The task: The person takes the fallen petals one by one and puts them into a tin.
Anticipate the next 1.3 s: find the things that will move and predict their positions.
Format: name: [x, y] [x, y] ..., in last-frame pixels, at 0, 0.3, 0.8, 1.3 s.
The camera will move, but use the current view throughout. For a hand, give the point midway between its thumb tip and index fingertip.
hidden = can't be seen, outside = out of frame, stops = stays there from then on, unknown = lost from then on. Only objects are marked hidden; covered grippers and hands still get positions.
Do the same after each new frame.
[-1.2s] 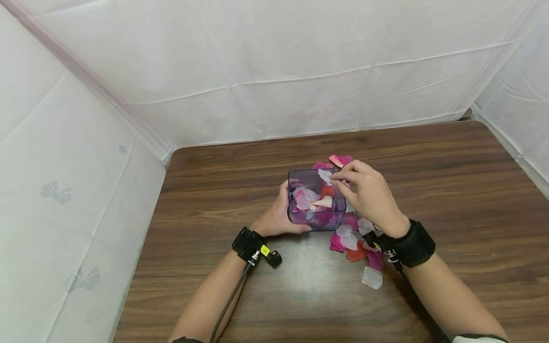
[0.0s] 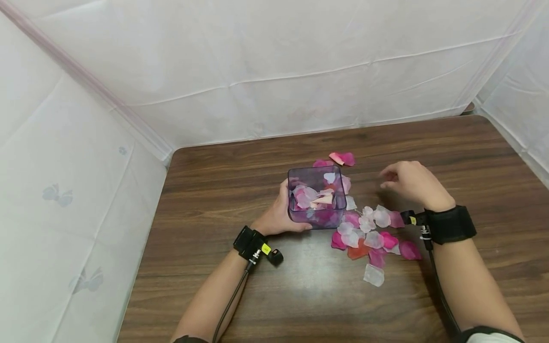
translucent white petal: [382, 215] [382, 216] [377, 198] [364, 174]
rose pink petal: [396, 219] [396, 219] [386, 204] hidden
right hand: [375, 183] [374, 203] [372, 190] [364, 171]

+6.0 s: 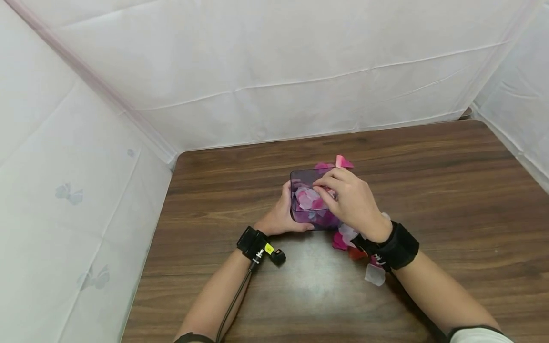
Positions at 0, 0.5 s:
right hand: [310, 189] [345, 159]

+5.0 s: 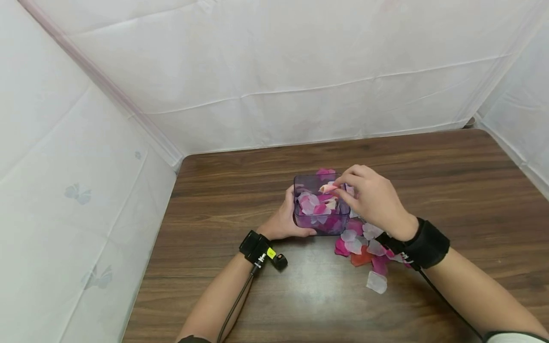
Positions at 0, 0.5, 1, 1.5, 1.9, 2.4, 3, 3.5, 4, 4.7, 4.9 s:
rose pink petal: hidden hidden hidden [364, 196] [364, 196] [362, 196] [362, 196] [361, 179] [340, 187] [329, 207] [329, 207]
peach and pink petal: hidden [311, 197] [336, 204] stops

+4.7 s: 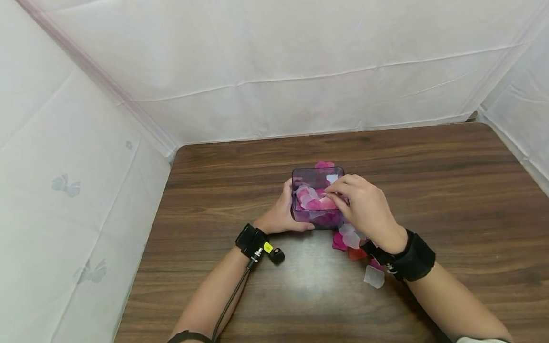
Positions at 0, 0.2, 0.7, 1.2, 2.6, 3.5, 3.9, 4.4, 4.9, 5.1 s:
pale lilac petal: [349, 184] [349, 184] [349, 184] [349, 184] [349, 175] [324, 194] [324, 195] [324, 195] hidden hidden
right hand: [322, 196] [327, 191] [351, 173] [353, 183] [353, 171] [324, 194] [324, 194] [342, 177] [349, 190] [348, 199]

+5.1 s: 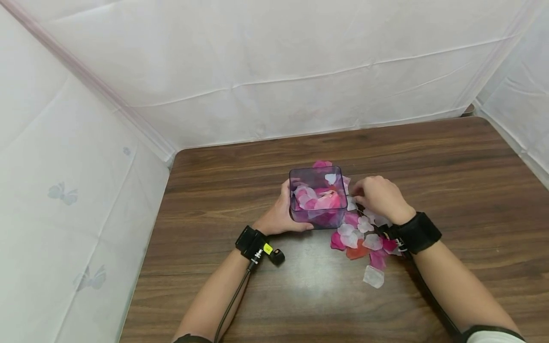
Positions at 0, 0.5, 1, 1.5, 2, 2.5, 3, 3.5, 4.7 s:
white petal: [352, 203] [352, 202] [351, 178] [336, 187] [326, 199] [323, 203] stops
crumpled whitish petal: [365, 224] [365, 224] [365, 224] [365, 224] [365, 224] [365, 224] [365, 224] [365, 224] [347, 177]
right hand: [347, 197] [349, 198] [353, 178] [338, 186] [325, 197] [328, 193] [357, 177] [355, 210] [344, 176]

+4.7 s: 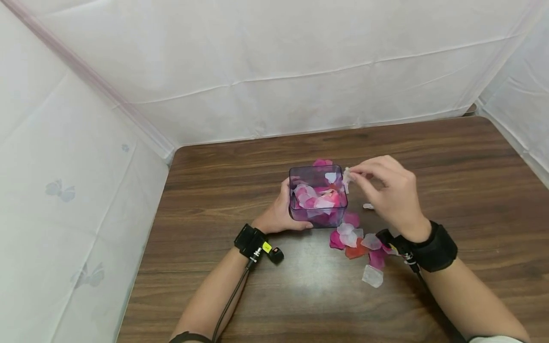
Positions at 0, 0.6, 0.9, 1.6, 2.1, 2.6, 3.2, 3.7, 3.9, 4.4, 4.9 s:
crumpled whitish petal: [347, 176] [323, 191] [312, 193] stops
folded whitish petal: [369, 206] [369, 206] [369, 206] [369, 206] [369, 206] [371, 209] [371, 210] [372, 212] [372, 211] [368, 199] [342, 177]
right hand: [345, 175] [319, 193] [319, 191] [346, 177] [372, 197] [374, 206] [374, 206] [379, 203] [375, 208] [368, 197] [346, 178]

